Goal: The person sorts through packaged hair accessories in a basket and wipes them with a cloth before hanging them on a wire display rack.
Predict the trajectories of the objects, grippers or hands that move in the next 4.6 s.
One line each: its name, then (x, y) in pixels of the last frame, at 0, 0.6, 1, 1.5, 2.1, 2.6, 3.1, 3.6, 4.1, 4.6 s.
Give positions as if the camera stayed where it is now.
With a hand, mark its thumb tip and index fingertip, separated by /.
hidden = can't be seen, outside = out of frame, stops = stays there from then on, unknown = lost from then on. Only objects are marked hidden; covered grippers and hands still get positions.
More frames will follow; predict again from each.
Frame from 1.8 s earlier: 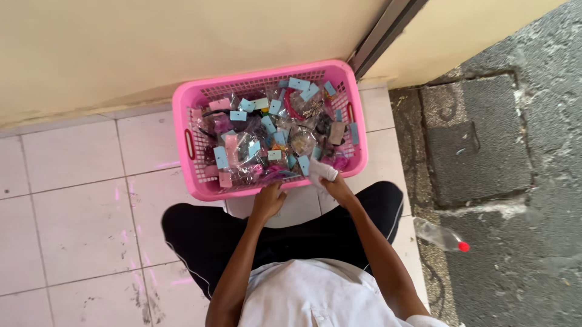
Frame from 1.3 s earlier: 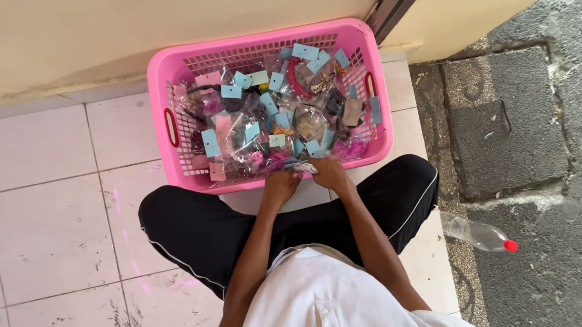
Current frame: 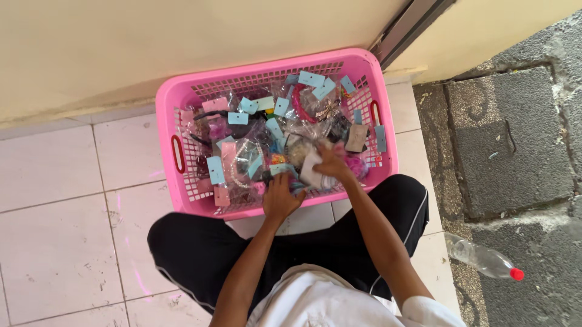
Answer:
white cloth: (312, 169) (319, 162) (314, 129) (315, 141) (312, 140) (315, 125) (326, 117) (326, 112) (308, 226) (349, 278)
bagged rhinestone flower hair clip with blue card: (325, 104) (325, 104) (325, 104) (325, 104) (325, 104) (325, 104) (344, 106) (335, 96) (326, 212) hidden
left hand: (304, 193)/(290, 174) (301, 190)/(288, 185) (295, 187)/(279, 169) (294, 187)/(281, 174) (296, 188)/(282, 176) (294, 186)/(283, 180) (293, 191)/(281, 182) (295, 185)/(282, 176) (305, 191)/(304, 182) (248, 230)/(264, 209)
right hand: (316, 165)/(325, 139) (315, 159)/(322, 141) (318, 126)/(326, 107) (316, 135)/(316, 131) (315, 131)/(312, 128) (315, 119)/(310, 115) (330, 104)/(326, 101) (331, 106)/(323, 101) (311, 216)/(301, 207) (359, 269)/(347, 249)

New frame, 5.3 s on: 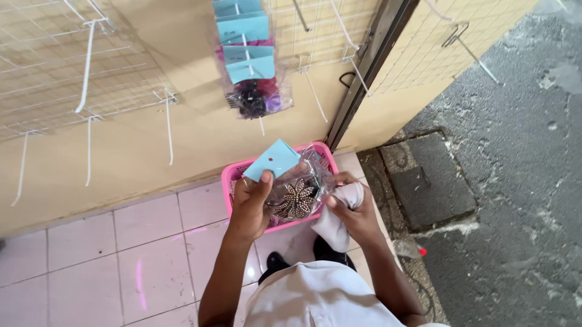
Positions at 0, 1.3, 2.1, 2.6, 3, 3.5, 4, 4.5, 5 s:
white cloth: (339, 214) (310, 166) (321, 187) (367, 156) (324, 180) (323, 169) (295, 198) (304, 180) (307, 197)
bagged rhinestone flower hair clip with blue card: (290, 185) (261, 54) (260, 76) (260, 120) (265, 133) (258, 116) (277, 120) (268, 133) (274, 112)
left hand: (265, 171)/(279, 162) (240, 109)/(249, 106) (252, 143)/(267, 128) (246, 171)/(262, 154) (251, 183)/(267, 171) (277, 185)/(282, 167) (293, 202)/(293, 188) (292, 206)/(291, 186) (300, 206)/(297, 179)
right hand: (328, 199)/(331, 201) (299, 161)/(301, 155) (314, 184)/(307, 179) (374, 155)/(359, 137) (320, 195)/(307, 163) (320, 170)/(311, 146) (301, 201)/(292, 193) (295, 188)/(289, 180) (302, 197)/(302, 192)

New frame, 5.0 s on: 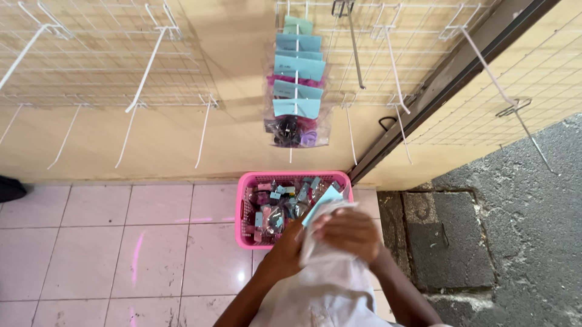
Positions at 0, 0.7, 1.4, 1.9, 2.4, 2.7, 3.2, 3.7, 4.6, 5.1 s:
white cloth: (327, 234) (354, 237) (337, 235) (360, 236) (377, 231) (325, 230) (375, 238) (390, 235) (343, 231) (325, 220)
bagged rhinestone flower hair clip with blue card: (327, 203) (325, 211) (319, 200) (320, 215) (317, 203) (328, 211) (348, 225) (357, 231) hidden hidden
left hand: (317, 239)/(320, 210) (316, 235)/(325, 201) (311, 217)/(319, 191) (320, 230)/(331, 202) (315, 217)/(321, 199) (329, 226)/(337, 195) (333, 244)/(364, 220) (339, 244)/(372, 217) (326, 230)/(338, 217) (327, 222)/(335, 213)
right hand: (322, 234)/(323, 228) (329, 242)/(329, 236) (326, 232)/(325, 230) (336, 231)/(332, 229) (353, 226)/(359, 216) (327, 225)/(331, 205) (351, 246)/(391, 207) (371, 246)/(415, 210) (317, 235)/(318, 219) (325, 220)/(313, 203)

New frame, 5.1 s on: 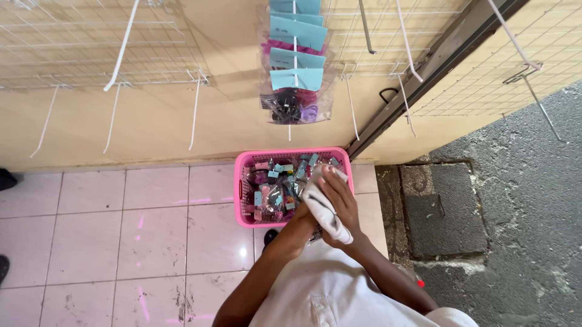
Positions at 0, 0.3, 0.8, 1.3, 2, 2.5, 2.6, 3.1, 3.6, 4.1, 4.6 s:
white cloth: (325, 206) (312, 209) (315, 220) (323, 197) (318, 205) (300, 211) (294, 217) (337, 195) (343, 190) (342, 203) (362, 211)
bagged rhinestone flower hair clip with blue card: hidden hidden (318, 170) (301, 174) (280, 178) (284, 190) (280, 193) (276, 202) (314, 187) (315, 190) (331, 201)
left hand: (327, 207)/(335, 197) (311, 200)/(320, 188) (290, 201)/(316, 183) (308, 209)/(322, 186) (275, 201)/(277, 185) (276, 210)/(288, 191) (274, 224)/(278, 196) (258, 212)/(267, 192) (304, 198)/(317, 185) (304, 194)/(320, 178) (315, 208)/(334, 186)
right hand: (325, 205)/(312, 189) (313, 223)/(311, 190) (306, 213)/(309, 199) (308, 203)/(308, 189) (308, 209)/(308, 191) (280, 232)/(283, 199) (281, 236)/(283, 203) (313, 212)/(328, 186) (331, 209)/(344, 169) (334, 221)/(330, 186) (363, 227)/(344, 194)

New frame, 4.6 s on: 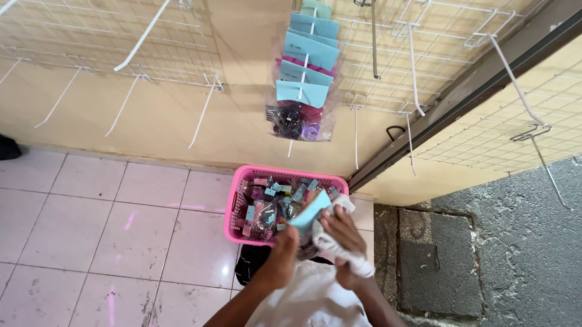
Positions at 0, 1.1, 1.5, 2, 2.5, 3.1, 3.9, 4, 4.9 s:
white cloth: (339, 238) (369, 242) (362, 243) (340, 238) (373, 247) (384, 211) (422, 198) (416, 206) (327, 247)
bagged rhinestone flower hair clip with blue card: (310, 223) (352, 227) (349, 224) (343, 204) (340, 218) (338, 211) (342, 206) (344, 208) (338, 194)
left hand: (292, 226)/(316, 208) (344, 234)/(358, 213) (345, 221)/(366, 214) (325, 200)/(345, 195) (316, 189)/(356, 184) (313, 195)/(347, 175) (318, 195)/(345, 177) (320, 190)/(346, 171) (308, 200)/(338, 184)
right hand: (337, 254)/(325, 218) (351, 240)/(357, 218) (358, 237)/(356, 218) (338, 239)/(345, 209) (373, 237)/(378, 216) (377, 219)/(372, 184) (438, 206)/(424, 171) (423, 210)/(411, 171) (321, 248)/(323, 250)

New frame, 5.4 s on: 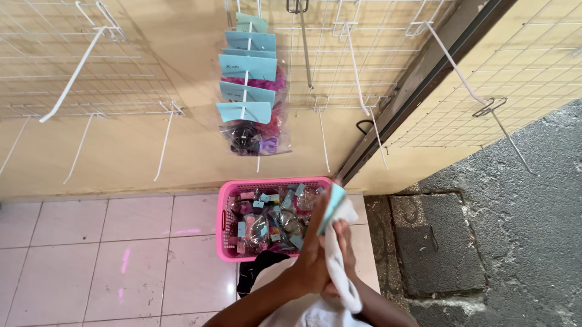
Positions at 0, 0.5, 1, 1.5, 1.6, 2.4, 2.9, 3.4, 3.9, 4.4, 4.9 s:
white cloth: (338, 254) (364, 236) (331, 234) (368, 209) (361, 209) (333, 250) (352, 217) (362, 241) (362, 217) (348, 228) (333, 238)
bagged rhinestone flower hair clip with blue card: (332, 210) (344, 239) (305, 213) (337, 207) (329, 212) (335, 213) (335, 227) (346, 239) (336, 229) (324, 231) (324, 210)
left hand: (319, 237)/(320, 185) (346, 267)/(348, 213) (301, 218)/(315, 202) (306, 216)/(301, 186) (299, 208)/(309, 195) (314, 221)/(333, 219) (322, 245)/(333, 205) (345, 276)/(338, 204) (340, 243)/(333, 201) (323, 248)/(332, 209) (315, 230)/(326, 194)
right hand: (355, 247)/(338, 217) (331, 247)/(330, 217) (318, 241)/(324, 218) (356, 225)/(349, 207) (359, 223)/(346, 207) (336, 258)/(348, 239) (331, 240)/(334, 203) (333, 265)/(337, 212) (374, 233)/(347, 205) (337, 252)/(344, 205) (333, 251)/(332, 209)

